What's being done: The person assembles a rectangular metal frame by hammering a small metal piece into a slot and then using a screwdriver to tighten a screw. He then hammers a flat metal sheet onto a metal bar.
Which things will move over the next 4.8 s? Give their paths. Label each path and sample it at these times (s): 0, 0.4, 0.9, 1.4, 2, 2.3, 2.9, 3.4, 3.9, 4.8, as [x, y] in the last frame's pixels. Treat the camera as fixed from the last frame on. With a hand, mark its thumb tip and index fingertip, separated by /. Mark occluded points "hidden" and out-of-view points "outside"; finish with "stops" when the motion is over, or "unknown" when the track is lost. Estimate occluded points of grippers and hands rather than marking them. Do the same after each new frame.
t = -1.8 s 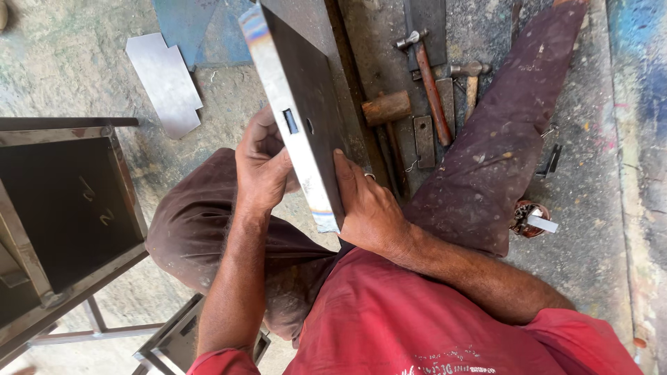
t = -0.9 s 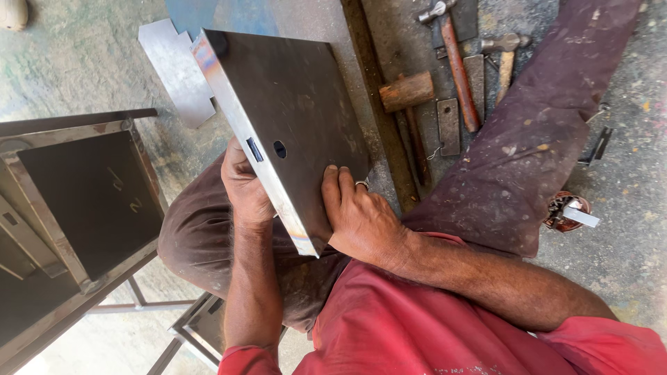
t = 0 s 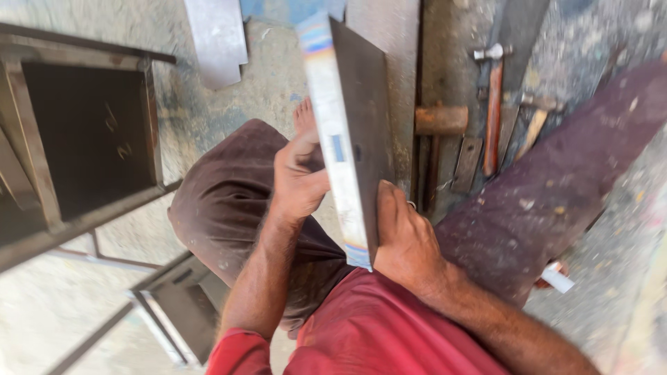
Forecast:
steel door panel with round hole: [352, 135] [373, 136] [380, 133] [349, 132] [337, 128] [344, 123] [356, 132] [383, 65] [366, 52] [356, 61]
small dark metal lock: [336, 148] [370, 141] [379, 141] [335, 147] [308, 140] [321, 130] [354, 191] [373, 226] stops
left hand: [354, 166]/[345, 132] [366, 171]/[367, 119] [373, 172]/[373, 120] [350, 168]/[340, 127] [332, 159]/[319, 119] [339, 150]/[327, 112] [366, 220]/[377, 205] [335, 136]/[316, 105] [344, 93]/[325, 78] [337, 97]/[315, 85]
right hand: [359, 227]/[384, 181] [363, 225]/[381, 180] [364, 224]/[376, 194] [353, 229]/[382, 184] [354, 217]/[372, 181] [351, 214]/[376, 176] [399, 208]/[399, 158] [472, 110]/[417, 94] outside [521, 216]/[525, 211]

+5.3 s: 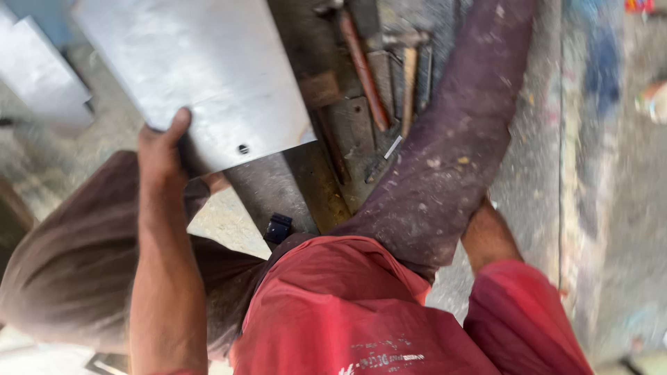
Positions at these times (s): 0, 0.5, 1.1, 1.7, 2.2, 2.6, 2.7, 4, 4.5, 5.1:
steel door panel with round hole: [198, 68] [255, 68] [281, 65] [284, 58] [282, 57] [275, 48] [278, 49] [285, 53] [280, 49] [286, 47]
thin file with wooden handle: [425, 92] [520, 205] [361, 153] [331, 121] [331, 125] [326, 126] [358, 115] [351, 126] [331, 123] [342, 121]
left hand: [187, 113]/[175, 107] [235, 98]/[189, 96] [268, 88]/[203, 73] [272, 87]/[208, 77] [273, 86]/[202, 72] [272, 87]/[200, 73] [275, 88]/[205, 73] [274, 87]/[211, 75] [276, 84]/[208, 71] [278, 83]/[212, 63]
right hand: [431, 133]/[441, 130] [510, 186]/[527, 189] [373, 184]/[368, 152] [340, 138]/[324, 118] [338, 143]/[328, 119] [337, 142]/[327, 119] [361, 142]/[353, 118] [351, 148]/[343, 123] [350, 139]/[332, 118] [351, 144]/[330, 118]

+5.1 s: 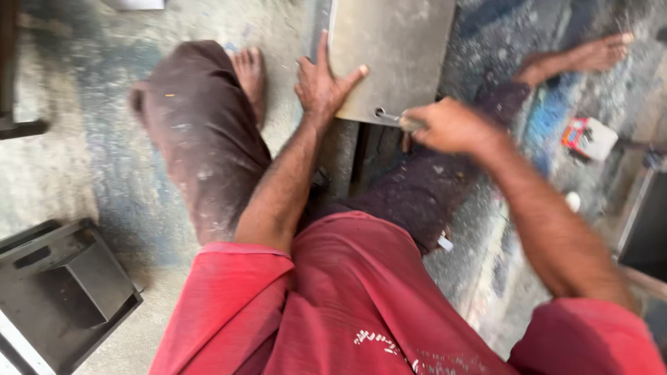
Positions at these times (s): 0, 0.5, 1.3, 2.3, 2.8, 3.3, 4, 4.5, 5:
steel door panel with round hole: [390, 52] [392, 57] [387, 58] [385, 65] [381, 57] stops
thin file with wooden handle: [403, 122] [391, 127] [417, 142] [384, 141] [386, 148] [376, 123] [378, 134] [377, 122] [386, 149]
right hand: [417, 136]/[405, 113] [408, 148]/[405, 123] [415, 157]/[409, 130] [388, 152]/[391, 127] [386, 156]/[387, 149] [377, 134]/[375, 148] [377, 141]/[371, 149] [379, 128]/[380, 143] [383, 136]/[381, 153]

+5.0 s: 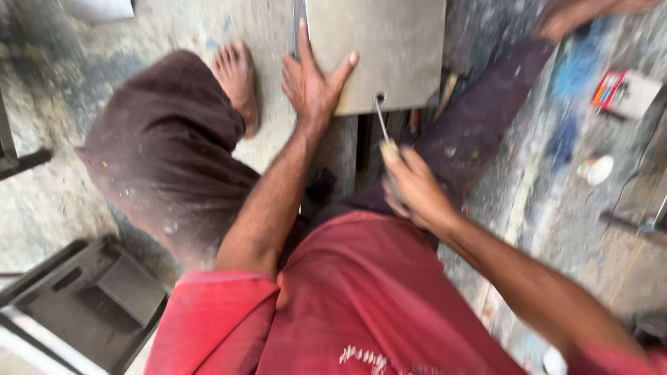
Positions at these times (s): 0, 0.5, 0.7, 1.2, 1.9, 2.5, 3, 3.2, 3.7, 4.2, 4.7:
steel door panel with round hole: [375, 40] [371, 33] [372, 46] [373, 49] [370, 42] [376, 6] [379, 19] outside outside outside outside
thin file with wooden handle: [388, 144] [371, 121] [371, 103] [363, 124] [409, 111] [409, 54] [414, 37] [419, 44] [408, 41] [403, 34] [391, 37]
left hand: [353, 59]/[295, 24] [355, 60]/[296, 24] [353, 58]/[294, 23] [353, 60]/[292, 26] [351, 59]/[292, 24] [351, 21]/outside [349, 20]/[291, 1] [353, 21]/outside [355, 24]/outside [352, 20]/outside [352, 15]/outside
right hand: [383, 131]/[384, 148] [374, 123]/[361, 132] [372, 112]/[360, 127] [370, 115]/[359, 124] [433, 131]/[441, 122] [475, 18]/[483, 10] [467, 8]/outside outside outside outside [409, 8]/outside

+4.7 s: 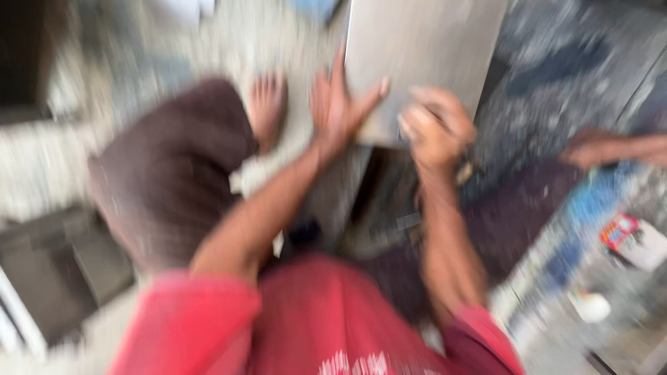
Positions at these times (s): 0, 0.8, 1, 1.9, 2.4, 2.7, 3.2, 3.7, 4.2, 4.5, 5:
steel door panel with round hole: [420, 60] [418, 68] [418, 76] [408, 86] [409, 103] [410, 108] [407, 93] [401, 94] [401, 104] [397, 90] [395, 91]
thin file with wooden handle: [409, 127] [411, 126] [418, 125] [413, 177] [398, 186] [390, 183] [379, 194] [367, 169] [377, 159] [371, 169] [382, 195]
left hand: [387, 89]/[336, 43] [385, 90]/[337, 46] [386, 93]/[335, 51] [383, 104]/[337, 64] [384, 113]/[338, 76] [386, 113]/[341, 76] [383, 112]/[337, 75] [380, 111]/[333, 76] [379, 114]/[333, 78] [378, 113]/[329, 77] [378, 109]/[326, 73]
right hand: [432, 108]/[429, 95] [444, 112]/[439, 103] [447, 109]/[441, 99] [418, 205]/[432, 181] [391, 199]/[393, 193] [381, 196]/[383, 194] [375, 193]/[377, 189] [365, 177]/[355, 177] [383, 178]/[372, 178] [390, 157]/[374, 158] [385, 218]/[367, 213]

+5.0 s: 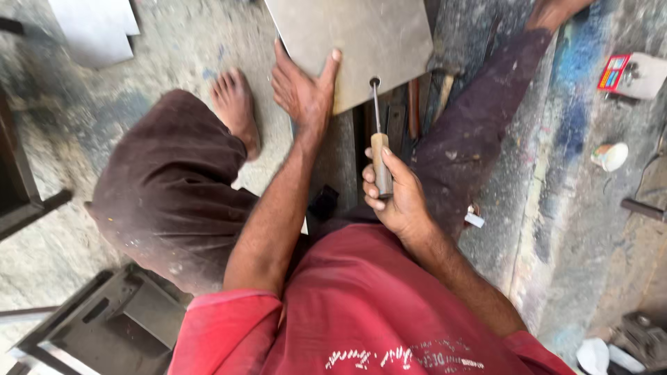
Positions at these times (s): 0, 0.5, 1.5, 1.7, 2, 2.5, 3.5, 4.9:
thin file with wooden handle: [379, 135] [359, 109] [375, 93] [398, 117] [406, 118] [416, 111] [379, 91] [418, 51]
left hand: [340, 57]/[275, 43] [337, 61]/[271, 49] [320, 45]/[264, 52] [323, 47]/[268, 50] [324, 47]/[266, 48] [333, 43]/[259, 33] [337, 49]/[270, 38] [316, 201]/[320, 180]
right hand: [392, 155]/[373, 159] [362, 103]/[348, 109] [380, 124]/[383, 112] [391, 131]/[390, 109] [403, 136]/[399, 108] [425, 135]/[431, 107] [390, 123]/[390, 99] [394, 79]/[403, 59]

